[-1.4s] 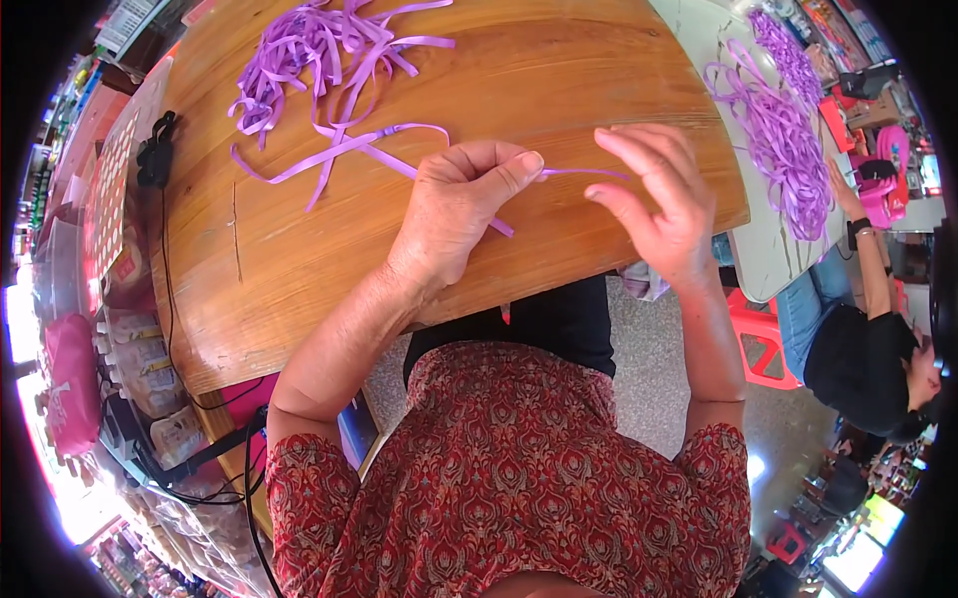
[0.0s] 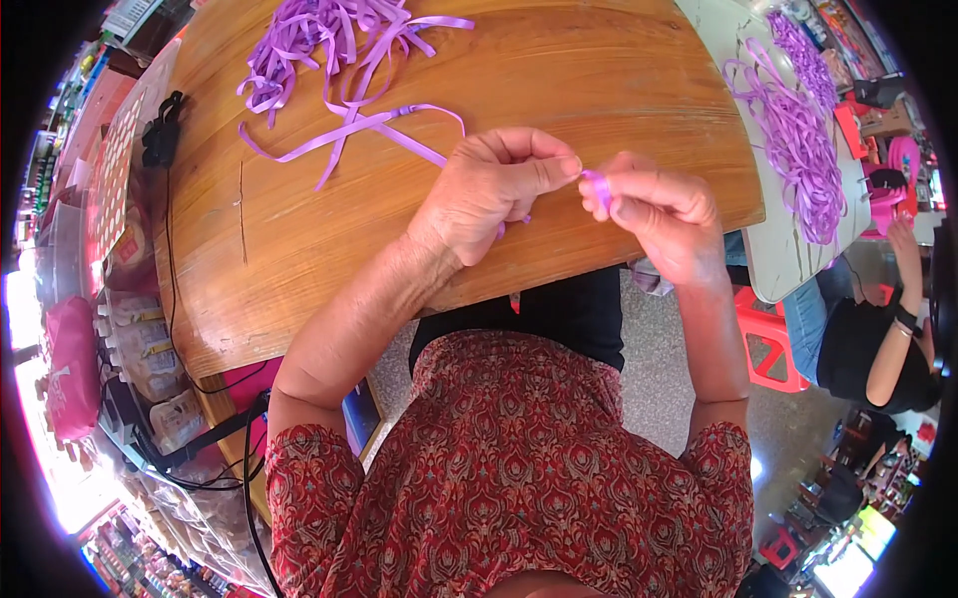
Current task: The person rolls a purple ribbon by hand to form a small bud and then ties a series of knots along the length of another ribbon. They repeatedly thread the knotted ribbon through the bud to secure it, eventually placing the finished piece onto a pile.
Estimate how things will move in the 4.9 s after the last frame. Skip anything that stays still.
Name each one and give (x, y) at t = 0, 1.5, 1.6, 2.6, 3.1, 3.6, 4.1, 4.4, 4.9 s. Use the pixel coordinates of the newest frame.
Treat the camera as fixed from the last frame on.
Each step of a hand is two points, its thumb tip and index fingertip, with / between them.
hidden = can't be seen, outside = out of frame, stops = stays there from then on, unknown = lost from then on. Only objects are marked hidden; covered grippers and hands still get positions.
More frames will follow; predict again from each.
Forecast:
left hand: (574, 163)/(570, 166) (555, 146)/(556, 146) (557, 145)/(558, 147) (554, 147)/(551, 146) (559, 148)/(555, 146) (549, 145)/(557, 133) (544, 140)/(558, 133) (549, 141)/(561, 136) (570, 157)/(573, 146)
right hand: (602, 216)/(585, 191) (570, 167)/(565, 126) (571, 167)/(565, 130) (581, 135)/(583, 108) (578, 147)/(577, 137) (590, 137)/(577, 135) (586, 142)/(583, 121) (583, 150)/(582, 131) (590, 157)/(598, 143)

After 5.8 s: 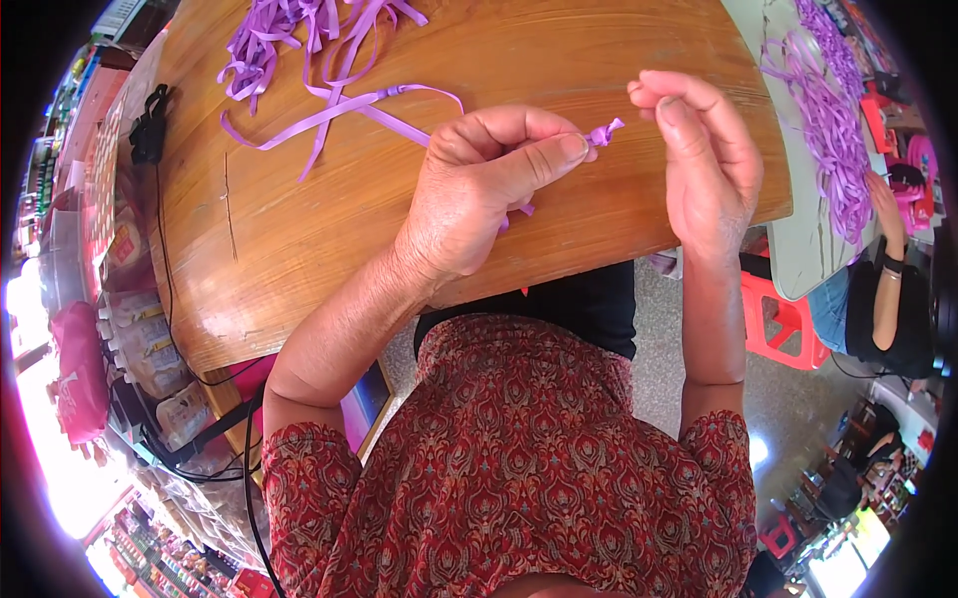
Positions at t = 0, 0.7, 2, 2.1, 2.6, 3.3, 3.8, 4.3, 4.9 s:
purple ribbon with clasp: (431, 88) (438, 89) (618, 110) (545, 115) (395, 94) (415, 148) (512, 98) (474, 45) (483, 171)
left hand: (572, 142)/(579, 149) (573, 145)/(574, 149) (584, 163)/(587, 120) (471, 93)/(460, 40) (383, 98)/(380, 81) (340, 187)/(331, 179) (215, 205)/(210, 205) (181, 173)/(190, 174) (289, 110)/(292, 85)
right hand: (655, 121)/(643, 81) (634, 161)/(639, 144) (752, 122)/(748, 112) (755, 96)/(753, 70) (409, 107)/(384, 63) (592, 110)/(586, 82) (839, 153)/(839, 145) (861, 146)/(854, 126) (799, 86)/(790, 43)

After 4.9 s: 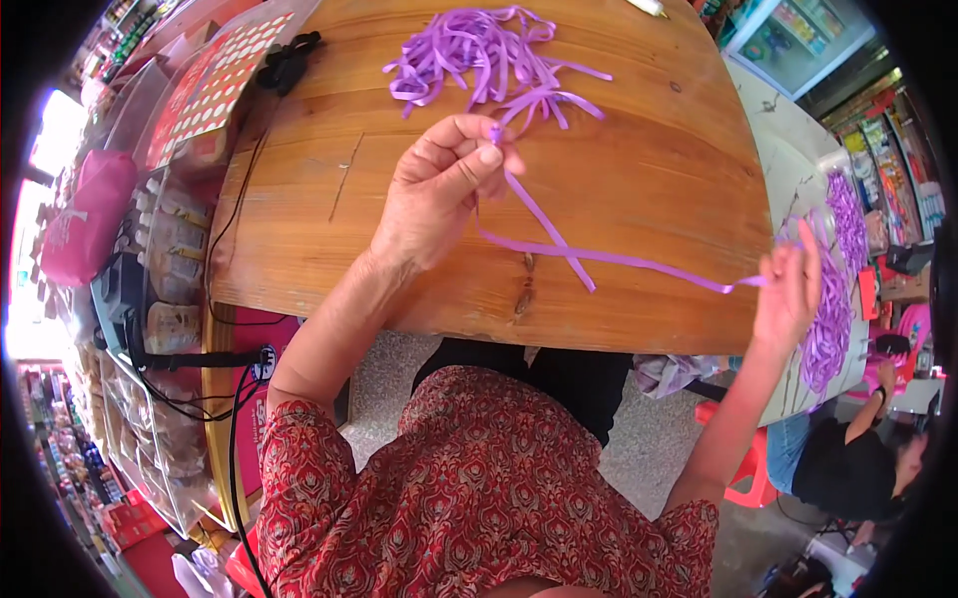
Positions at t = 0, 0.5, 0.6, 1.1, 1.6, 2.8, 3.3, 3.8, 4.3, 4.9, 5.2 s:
purple ribbon with clasp: (576, 253) (611, 250) (615, 250) (610, 252) (616, 249) (625, 270) (620, 266) (617, 263) (616, 254) (607, 253) (606, 249)
left hand: (489, 143)/(500, 128) (571, 202)/(583, 193) (580, 212)/(589, 203) (601, 245)/(606, 228) (603, 250)/(609, 238) (625, 287)/(626, 271) (620, 290)/(624, 259) (611, 300)/(615, 269) (609, 317)/(616, 277) (570, 327)/(603, 299) (584, 332)/(608, 305)
right hand: (796, 255)/(801, 222) (654, 225)/(659, 196) (642, 231)/(647, 202) (626, 247)/(636, 222) (624, 250)/(633, 225) (630, 283)/(637, 250) (632, 284)/(638, 248) (639, 294)/(636, 250) (645, 304)/(644, 263) (619, 331)/(637, 314) (624, 310)/(616, 339)

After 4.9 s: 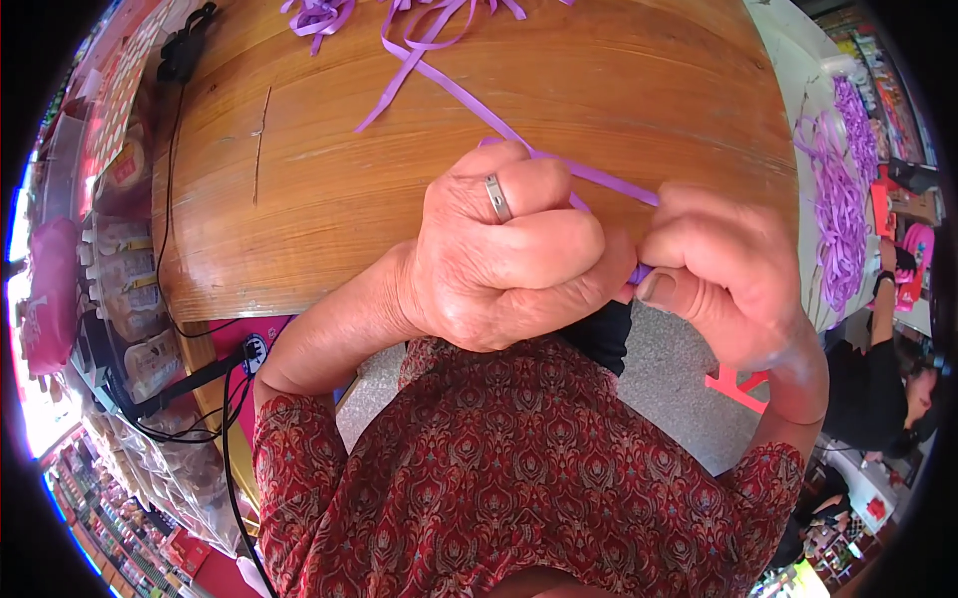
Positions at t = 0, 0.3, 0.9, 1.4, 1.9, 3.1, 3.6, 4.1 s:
purple ribbon with clasp: (606, 181) (605, 175) (667, 187) (681, 214) (684, 241) (834, 246) (824, 196) hidden
left hand: (565, 288)/(608, 253) (585, 289)/(616, 257) (585, 183)/(590, 162) (608, 178)/(621, 170) (628, 190)/(642, 188) (662, 314)/(719, 285) (650, 292)/(706, 263) (656, 312)/(678, 285)
right hand: (635, 296)/(658, 270) (641, 270)/(631, 305) (804, 180)/(787, 211) (735, 195)/(755, 147) (712, 198)/(723, 164) (912, 232)/(907, 215) (902, 192)/(896, 178) (797, 74)/(804, 45)

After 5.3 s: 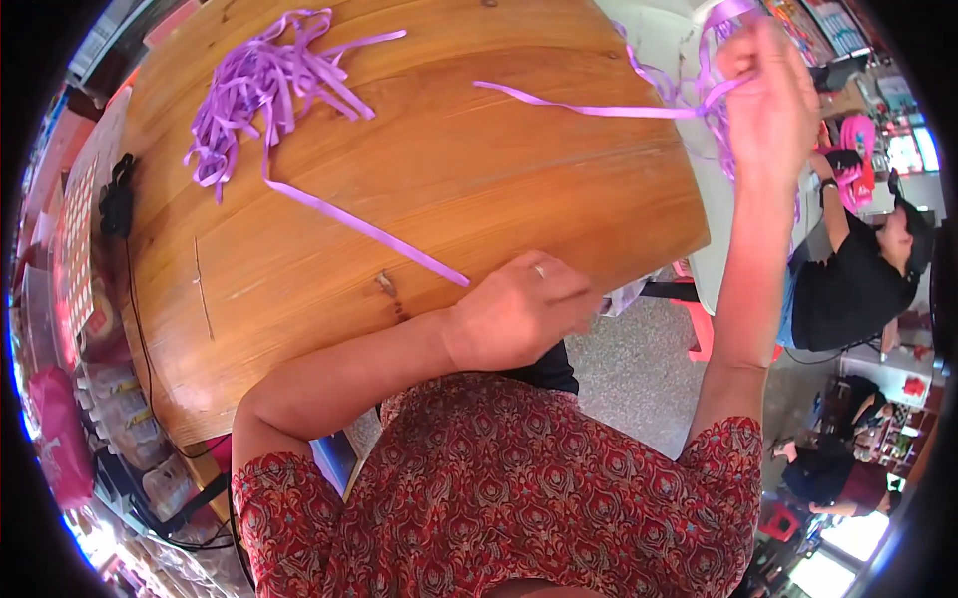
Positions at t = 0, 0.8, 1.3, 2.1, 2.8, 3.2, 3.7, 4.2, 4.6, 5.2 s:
purple ribbon with clasp: (674, 112) (572, 267) (572, 279) (567, 265) (568, 249) (550, 217) (361, 185) (320, 162) (328, 165) (337, 161)
left hand: (569, 333)/(587, 299) (530, 201)/(546, 170) (490, 166)/(496, 135) (436, 120)/(420, 77) (556, 286)/(559, 265) (530, 224)/(535, 211) (340, 196)/(344, 180) (535, 185)/(533, 147) (516, 191)/(516, 188) (508, 196)/(511, 195)
right hand: (731, 39)/(718, 28) (562, 242)/(549, 215) (645, 109)/(647, 93) (707, 106)/(711, 99) (589, 257)/(590, 241) (586, 245)/(585, 235) (609, 193)/(601, 188) (543, 171)/(532, 148) (577, 173)/(567, 152) (543, 205)/(538, 187)

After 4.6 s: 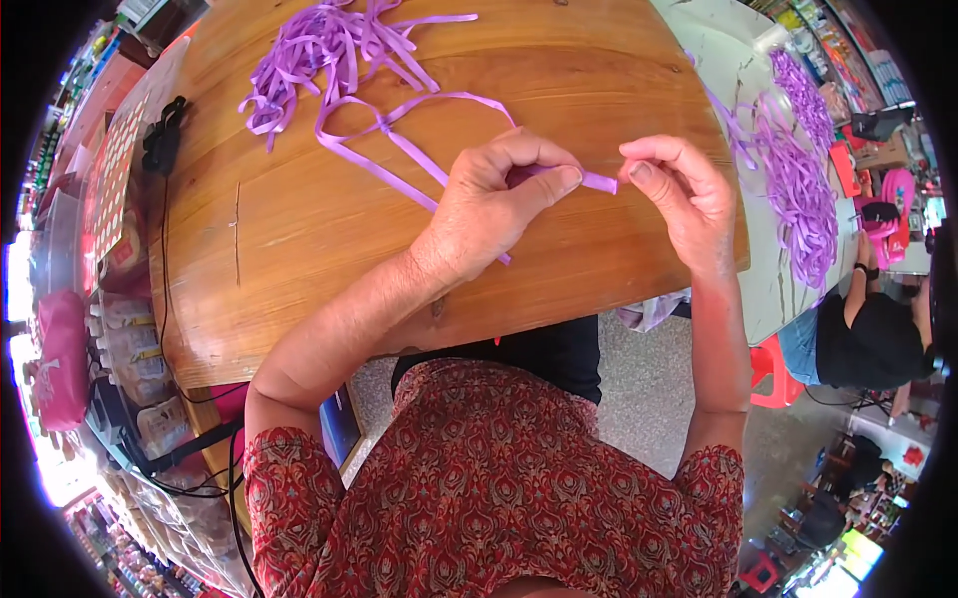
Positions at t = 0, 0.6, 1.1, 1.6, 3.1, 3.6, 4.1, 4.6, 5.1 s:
purple ribbon with clasp: (385, 126) (396, 121) (415, 115) (405, 116) (400, 131) (396, 130) (398, 131) (398, 130) (422, 155)
left hand: (572, 178)/(571, 176) (562, 183)/(565, 183) (556, 193)/(562, 179) (558, 176)/(563, 157) (559, 177)/(561, 175) (561, 181)/(558, 182) (565, 168)/(556, 169) (563, 172)/(557, 165) (553, 162)/(563, 154)
right hand: (634, 169)/(626, 147) (596, 198)/(593, 177) (600, 215)/(597, 210) (597, 192)/(582, 156) (583, 194)/(574, 163) (588, 204)/(563, 168) (582, 179)/(585, 158) (580, 165)/(581, 161) unknown

